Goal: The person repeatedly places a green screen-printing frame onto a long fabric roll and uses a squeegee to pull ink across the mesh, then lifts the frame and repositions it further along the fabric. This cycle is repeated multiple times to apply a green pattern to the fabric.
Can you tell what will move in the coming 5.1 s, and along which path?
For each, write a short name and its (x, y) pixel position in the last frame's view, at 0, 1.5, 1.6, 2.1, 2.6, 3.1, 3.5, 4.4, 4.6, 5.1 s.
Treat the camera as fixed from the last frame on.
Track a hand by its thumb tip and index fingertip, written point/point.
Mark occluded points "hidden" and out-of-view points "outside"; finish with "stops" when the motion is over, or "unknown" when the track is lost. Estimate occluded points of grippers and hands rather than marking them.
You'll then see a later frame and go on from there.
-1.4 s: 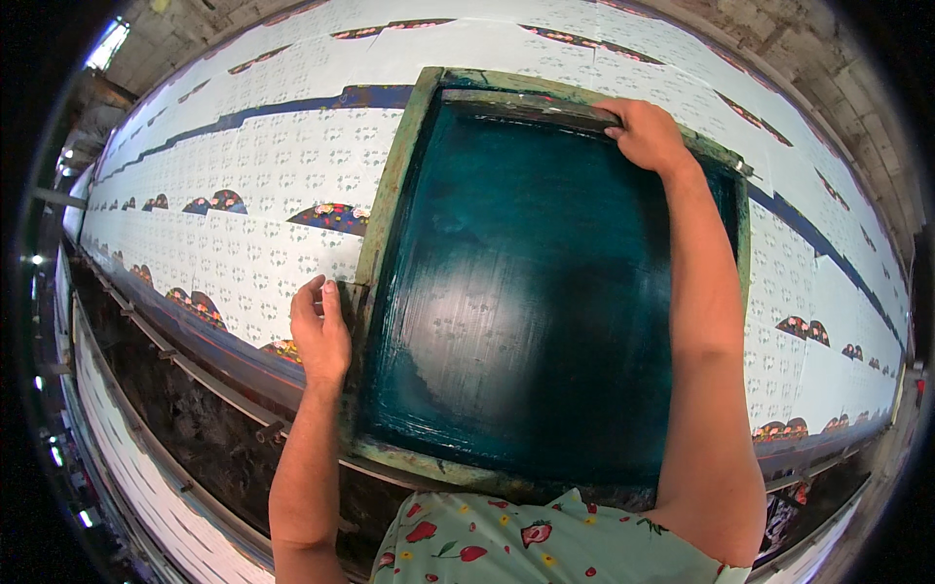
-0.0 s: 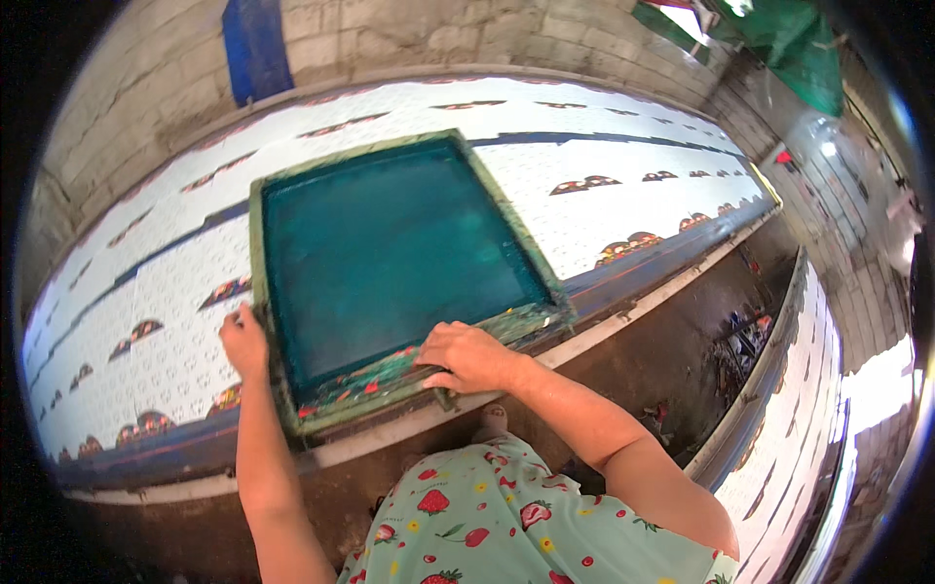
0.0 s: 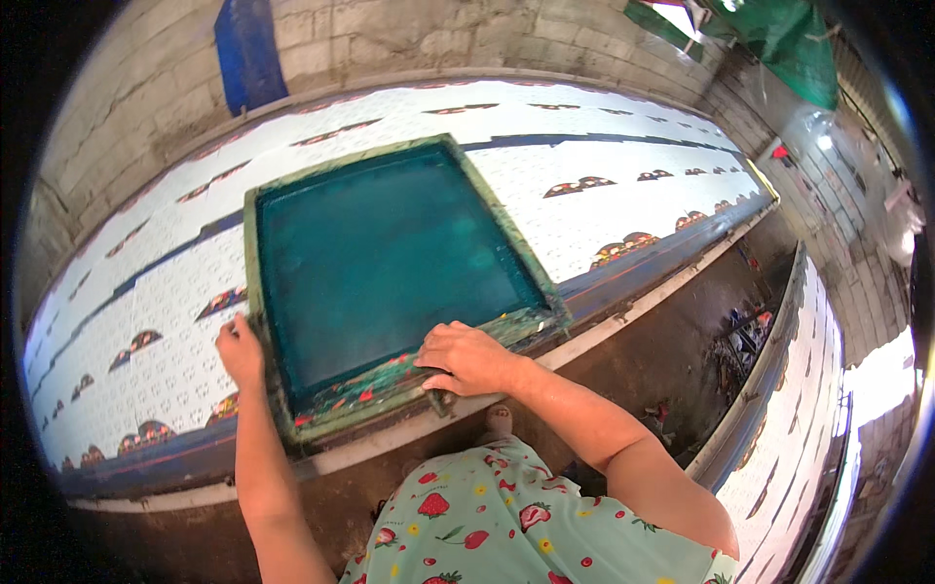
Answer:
green screen-printing frame: (389, 270) (405, 238) (405, 238) (405, 238) (352, 285) (374, 284) (382, 270) (534, 207) (558, 199) (582, 205)
left hand: (239, 313)/(236, 324) (257, 539)/(233, 555) (259, 523)/(232, 542) (243, 433)/(200, 449) (198, 355)/(182, 356) (216, 332)/(232, 359) (214, 332)/(233, 353) (433, 190)/(437, 226) (512, 183)/(515, 212) (558, 206)/(561, 224)
right hand: (430, 387)/(422, 360) (560, 152)/(550, 137) (556, 156)/(548, 142) (553, 173)/(549, 151) (553, 265)/(545, 238) (551, 270)/(538, 258) (577, 250)/(546, 245) (678, 197)/(661, 193) (691, 196)/(677, 193) (709, 199)/(692, 197)

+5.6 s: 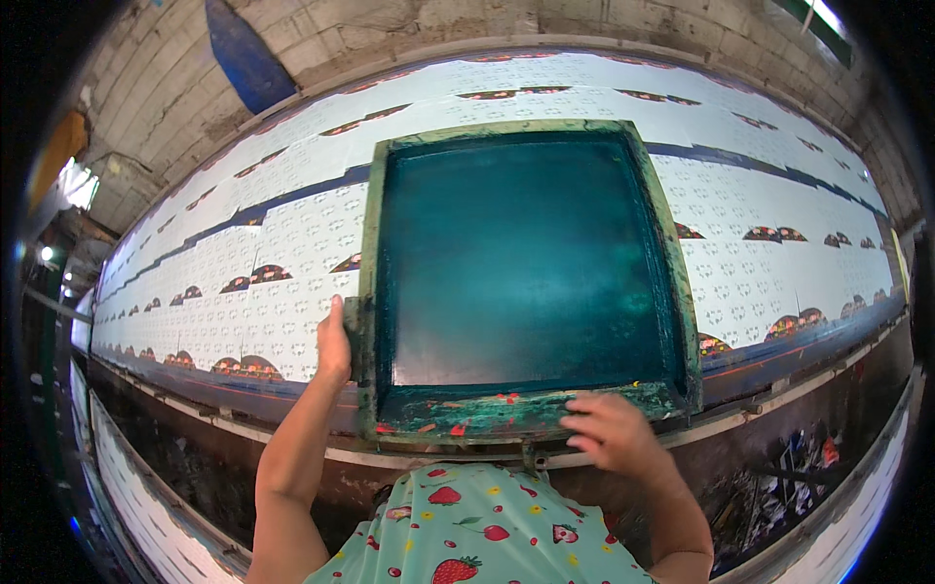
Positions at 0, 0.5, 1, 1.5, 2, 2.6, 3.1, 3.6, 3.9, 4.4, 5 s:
green screen-printing frame: (523, 270) (540, 256) (546, 256) (533, 273) (520, 278) (516, 282) (519, 275) (536, 260) (541, 261) (521, 259) (527, 259)
paint-stained squeegee: (529, 410) (528, 386) (522, 404) (512, 258) (503, 154) (509, 152) (513, 227) (531, 380) (531, 403) stops
left hand: (335, 298)/(359, 311) (357, 293)/(371, 309) (360, 290)/(368, 297) (351, 302)/(355, 303) (340, 315)/(337, 316) (340, 317)/(337, 317) (349, 302)/(347, 305) (358, 291)/(361, 298) (358, 288)/(360, 297) (345, 293)/(341, 307) (352, 305)/(354, 317)
right hand: (580, 437)/(570, 418) (560, 399)/(534, 379) (558, 418)/(523, 395) (533, 262)/(507, 244) (515, 158)/(497, 148) (524, 151)/(507, 140) (528, 232)/(508, 222) (550, 393)/(528, 378) (534, 428)/(525, 398) (622, 418)/(622, 399) (667, 375)/(661, 367)

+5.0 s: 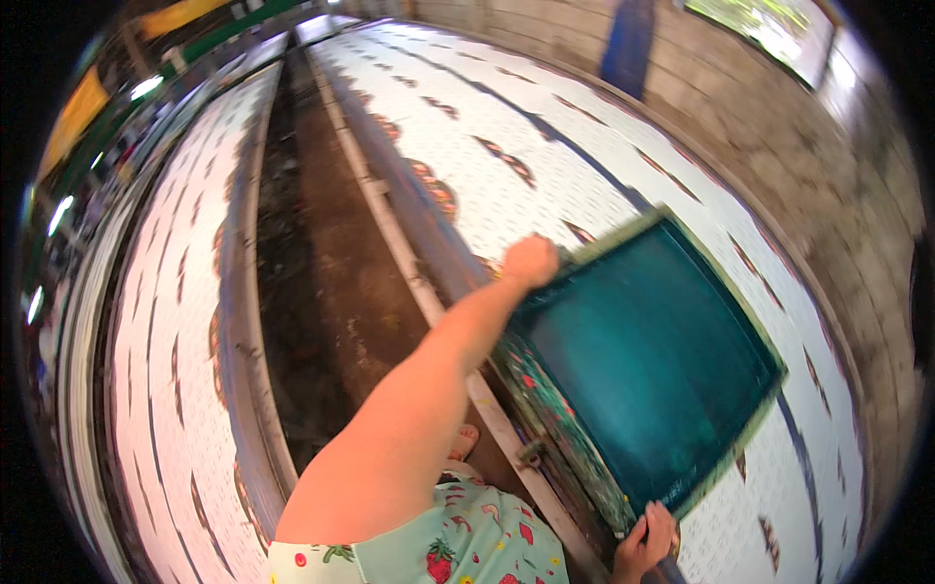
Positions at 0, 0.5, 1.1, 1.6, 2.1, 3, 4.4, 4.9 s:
green screen-printing frame: (650, 368) (633, 346) (663, 355) (668, 378) (664, 376) (687, 392) outside (752, 569)
left hand: (556, 248)/(543, 255) (574, 261)/(569, 261) (562, 246)/(553, 253) (542, 230)/(531, 237) (534, 227)/(521, 236) (550, 210)/(538, 238) (748, 524)/(734, 527) (742, 525)/(724, 525)
right hand: (643, 517)/(648, 507) (665, 474)/(672, 465) (635, 495)/(643, 483) (654, 541)/(669, 533) (674, 517)/(697, 502) (733, 540)/(742, 507) unknown

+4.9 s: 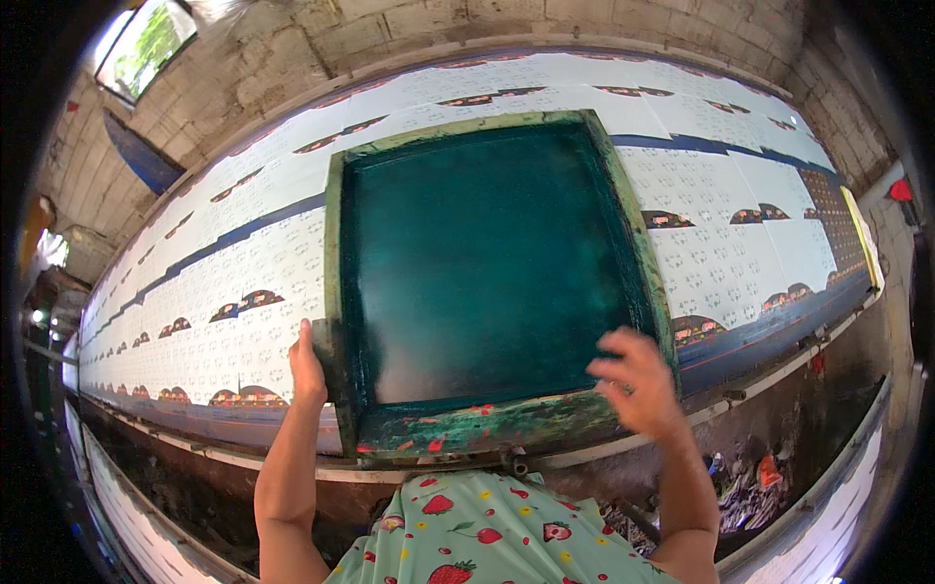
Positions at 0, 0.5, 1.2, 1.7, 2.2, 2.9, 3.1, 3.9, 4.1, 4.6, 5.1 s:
green screen-printing frame: (494, 274) (488, 284) (470, 291) (474, 282) (474, 280) (474, 286) (474, 289) (491, 293) (505, 277) stops
paint-stained squeegee: (500, 426) (493, 412) (485, 386) (472, 217) (459, 152) (476, 198) (480, 273) (507, 410) (515, 417) stops
left hand: (303, 322)/(328, 329) (325, 311)/(346, 336) (334, 314)/(342, 317) (322, 326)/(321, 326) (314, 338)/(314, 340) (319, 325)/(325, 334) (317, 321)/(330, 331) (324, 305)/(333, 320) (316, 302)/(329, 322) (304, 317)/(305, 328) (303, 318)/(327, 338)
right hand: (601, 388)/(596, 366) (527, 418)/(502, 396) (524, 387)/(493, 367) (487, 223)/(466, 210) (478, 158)/(459, 149) (487, 204)/(472, 195) (496, 278)/(479, 268) (499, 440)/(494, 404) (509, 454)/(500, 423) (652, 349)/(656, 317) (685, 319)/(675, 299)

